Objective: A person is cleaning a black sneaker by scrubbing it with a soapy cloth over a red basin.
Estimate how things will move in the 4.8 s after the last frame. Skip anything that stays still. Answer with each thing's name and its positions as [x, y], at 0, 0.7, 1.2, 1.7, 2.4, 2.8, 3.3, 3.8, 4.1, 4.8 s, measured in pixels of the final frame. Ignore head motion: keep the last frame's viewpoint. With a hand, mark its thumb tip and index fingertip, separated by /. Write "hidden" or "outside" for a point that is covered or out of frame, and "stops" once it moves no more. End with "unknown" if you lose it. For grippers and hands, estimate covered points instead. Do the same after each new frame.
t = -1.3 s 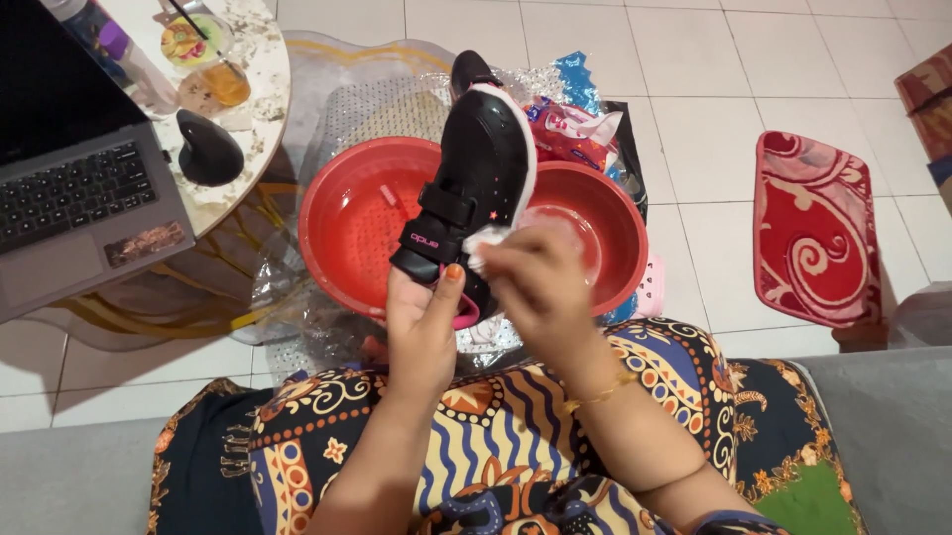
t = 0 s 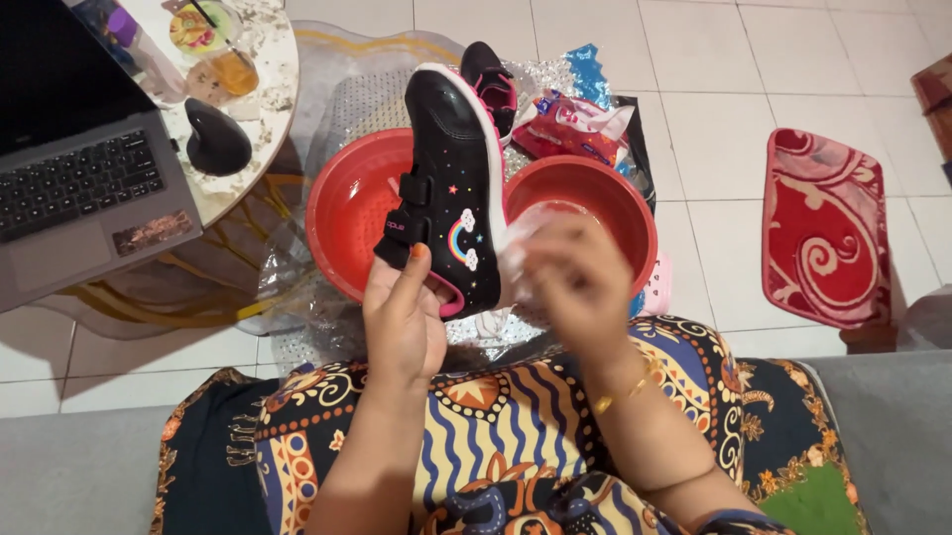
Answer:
black sneaker with rainbow print: [449, 190] [439, 181] [406, 176] [372, 159] [407, 161] [430, 164] [446, 176] [450, 178] [470, 181] [466, 178]
small white cloth: [518, 250] [471, 278] [472, 236] [455, 224] [553, 202] [451, 252] [524, 211] [534, 193] [529, 211] [477, 241]
left hand: [418, 245]/[405, 212] [402, 240]/[396, 209] [380, 225]/[368, 200] [358, 212]/[346, 192] [382, 223]/[372, 197] [397, 229]/[390, 202] [419, 237]/[403, 202] [424, 235]/[406, 203] [444, 238]/[424, 201] [438, 242]/[418, 204]
right hand: [517, 265]/[510, 250] [490, 284]/[481, 275] [486, 244]/[476, 232] [460, 229]/[455, 220] [556, 203]/[557, 194] [469, 261]/[464, 248] [545, 208]/[548, 190] [552, 233]/[536, 182] [524, 222]/[532, 207] [497, 249]/[487, 231]

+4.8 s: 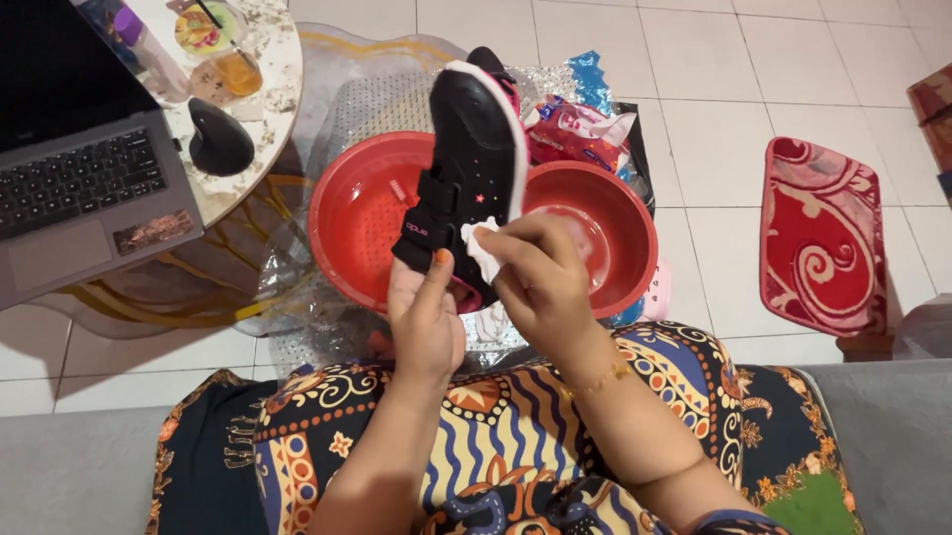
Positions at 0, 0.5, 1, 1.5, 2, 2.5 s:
small white cloth: [482, 245] [511, 229] [513, 216] [512, 207] [511, 193] [477, 245]
left hand: [441, 245]/[422, 207] [449, 248]/[429, 216] [446, 247]/[427, 213] [459, 248]/[441, 215] [453, 248]/[439, 221] [440, 250]/[427, 217]
right hand: [501, 254]/[492, 235] [505, 240]/[501, 222] [510, 225]/[505, 207] [526, 213]/[515, 198] [519, 210]/[504, 194] [492, 247]/[474, 232]

